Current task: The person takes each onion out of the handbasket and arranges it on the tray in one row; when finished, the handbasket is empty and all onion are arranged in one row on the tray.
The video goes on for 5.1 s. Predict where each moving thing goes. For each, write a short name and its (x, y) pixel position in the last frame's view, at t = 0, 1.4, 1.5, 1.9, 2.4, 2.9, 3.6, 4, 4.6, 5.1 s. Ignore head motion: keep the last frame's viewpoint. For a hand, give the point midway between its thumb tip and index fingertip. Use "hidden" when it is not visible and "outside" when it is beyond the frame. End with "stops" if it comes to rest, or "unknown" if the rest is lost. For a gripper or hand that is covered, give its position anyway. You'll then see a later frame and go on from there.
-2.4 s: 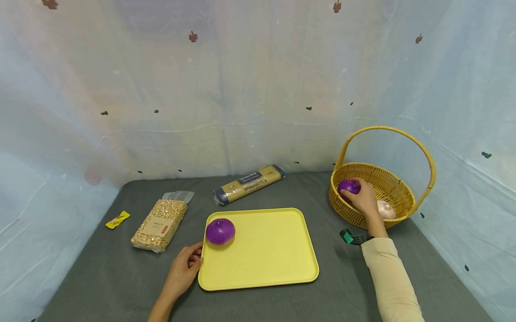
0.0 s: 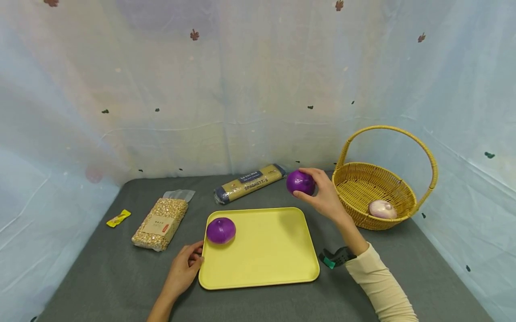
dark purple onion: (301, 183) (267, 209) (265, 210) (260, 217) (256, 225) (254, 228) stops
right hand: (294, 182) (258, 209) (257, 211) (252, 218) (248, 224) (245, 228) unknown

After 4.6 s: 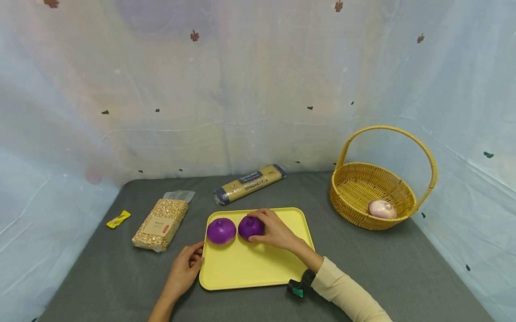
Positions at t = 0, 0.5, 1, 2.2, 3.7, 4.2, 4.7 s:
right hand: (245, 228) (250, 223) (261, 209) (309, 190) (348, 182) (359, 182) (365, 182)

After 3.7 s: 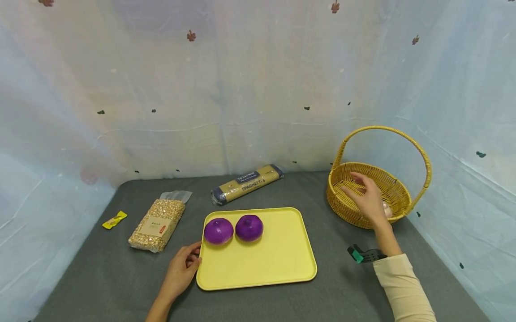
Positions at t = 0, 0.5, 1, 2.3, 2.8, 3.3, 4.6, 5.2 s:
right hand: (345, 181) (355, 181) (361, 182) (373, 186) (373, 187) (373, 188) (365, 200) (363, 202)

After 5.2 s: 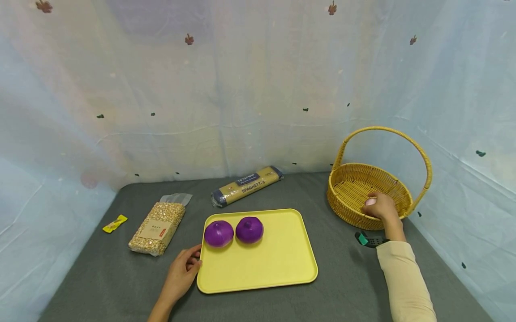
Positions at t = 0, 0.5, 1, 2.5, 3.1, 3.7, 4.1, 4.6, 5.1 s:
pale pink onion: (375, 207) (373, 200) (366, 191) (325, 188) (310, 193) (295, 206) (289, 214) (286, 221) (285, 223)
right hand: (364, 203) (363, 195) (355, 186) (311, 187) (295, 194) (281, 207) (276, 216) (274, 223) (273, 224)

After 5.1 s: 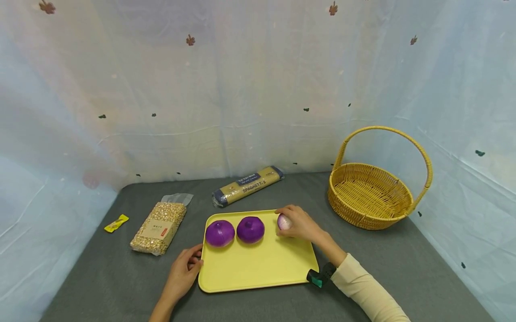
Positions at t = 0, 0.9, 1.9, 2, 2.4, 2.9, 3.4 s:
right hand: (274, 224) (272, 223) (273, 224) (273, 224) (274, 223) (275, 222) (281, 215)

